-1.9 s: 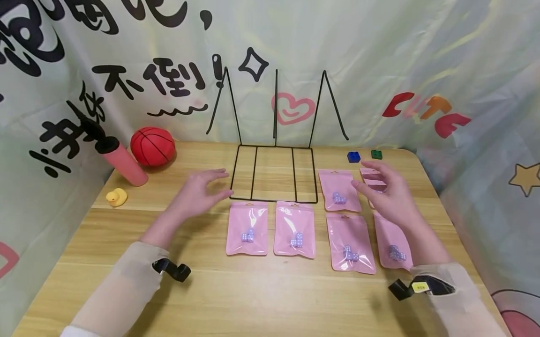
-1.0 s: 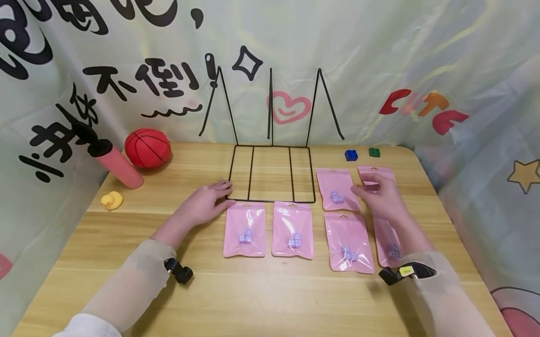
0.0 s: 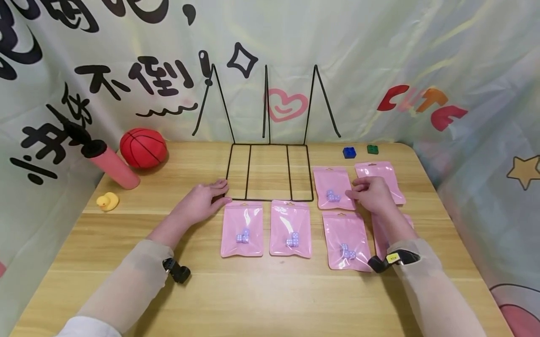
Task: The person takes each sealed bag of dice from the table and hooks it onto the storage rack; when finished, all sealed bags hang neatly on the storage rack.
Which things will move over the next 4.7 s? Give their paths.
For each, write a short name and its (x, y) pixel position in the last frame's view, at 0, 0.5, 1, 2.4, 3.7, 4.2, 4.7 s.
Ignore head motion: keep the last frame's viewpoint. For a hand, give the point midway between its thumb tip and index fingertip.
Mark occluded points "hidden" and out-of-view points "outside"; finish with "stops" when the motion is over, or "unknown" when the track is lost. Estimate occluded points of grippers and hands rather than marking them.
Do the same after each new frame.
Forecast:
pink sealed bag of dice: (333, 188) (335, 185) (339, 176) (335, 172) (329, 146) (325, 130) (323, 120)
right hand: (356, 188) (357, 188) (361, 184) (359, 181) (349, 156) (344, 141) (342, 130)

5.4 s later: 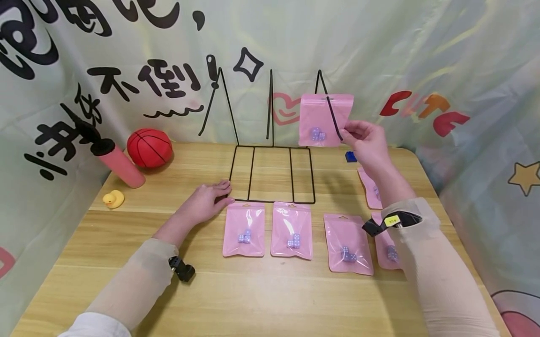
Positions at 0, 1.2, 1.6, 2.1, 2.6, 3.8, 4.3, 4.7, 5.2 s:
pink sealed bag of dice: (372, 192) (372, 192) (372, 192) (372, 192) (382, 187) (382, 176) (370, 174) (356, 177) (340, 164)
right hand: (345, 129) (381, 161) (392, 172) (401, 185) (398, 187) (398, 180) (387, 179) (374, 183) (358, 169)

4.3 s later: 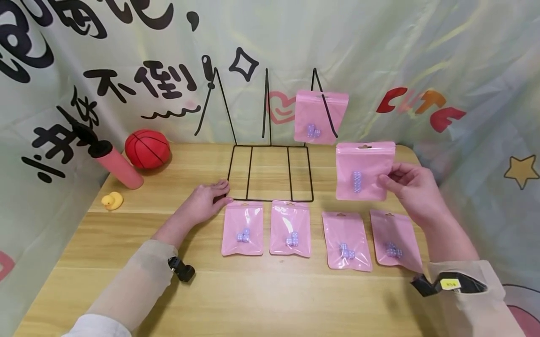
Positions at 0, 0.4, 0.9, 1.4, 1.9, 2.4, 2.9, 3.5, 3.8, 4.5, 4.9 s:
pink sealed bag of dice: (364, 171) (349, 174) (335, 162) (327, 148) (325, 140) (327, 136) stops
pink sealed bag of dice: (396, 241) (396, 241) (396, 241) (396, 241) (396, 241) (396, 241) (396, 241) (396, 241) (396, 241) (387, 235) (386, 230)
right hand: (383, 176) (370, 180) (353, 166) (344, 154) (343, 146) (355, 151) (382, 171) (406, 201) (419, 216) (418, 238) (416, 237)

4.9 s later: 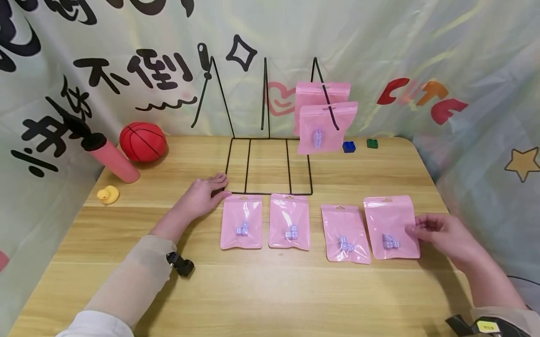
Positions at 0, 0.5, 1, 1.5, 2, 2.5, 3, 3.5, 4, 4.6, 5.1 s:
pink sealed bag of dice: (391, 227) (392, 209) (367, 195) (331, 185) (297, 175) (270, 162) (265, 153) (265, 136) (265, 120) (266, 113) (265, 113)
right hand: (415, 231) (416, 213) (389, 196) (354, 188) (323, 180) (296, 169) (288, 159) (286, 143) (285, 128) (286, 128) (292, 148)

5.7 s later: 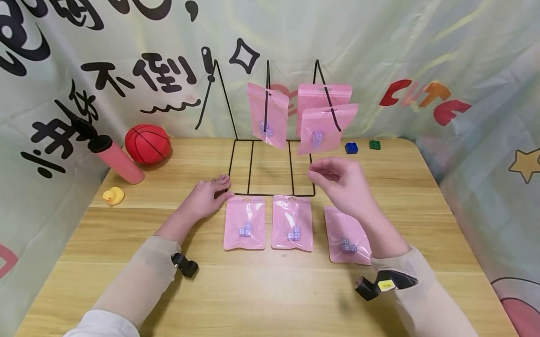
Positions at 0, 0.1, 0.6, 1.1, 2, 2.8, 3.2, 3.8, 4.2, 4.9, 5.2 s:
pink sealed bag of dice: (347, 237) (347, 237) (347, 237) (347, 237) (349, 234) (350, 231) (350, 211) (324, 192) (298, 181) (268, 157) (266, 151)
right hand: (314, 173) (320, 176) (351, 186) (368, 199) (369, 229) (372, 226) (374, 213) (350, 193) (324, 183) (294, 161) (291, 155)

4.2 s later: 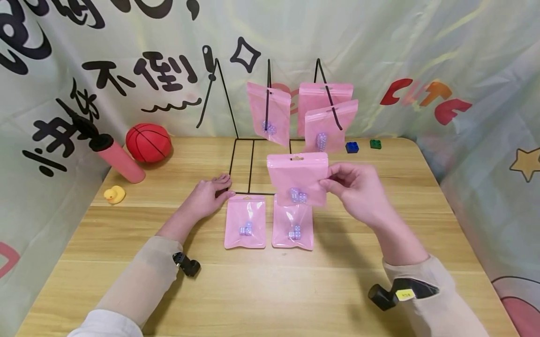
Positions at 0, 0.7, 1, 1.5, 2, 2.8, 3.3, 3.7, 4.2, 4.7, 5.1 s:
pink sealed bag of dice: (299, 180) (269, 156) (268, 151) (269, 131) stops
right hand: (325, 182) (295, 160) (292, 154) (289, 138) (294, 151) (311, 184) stops

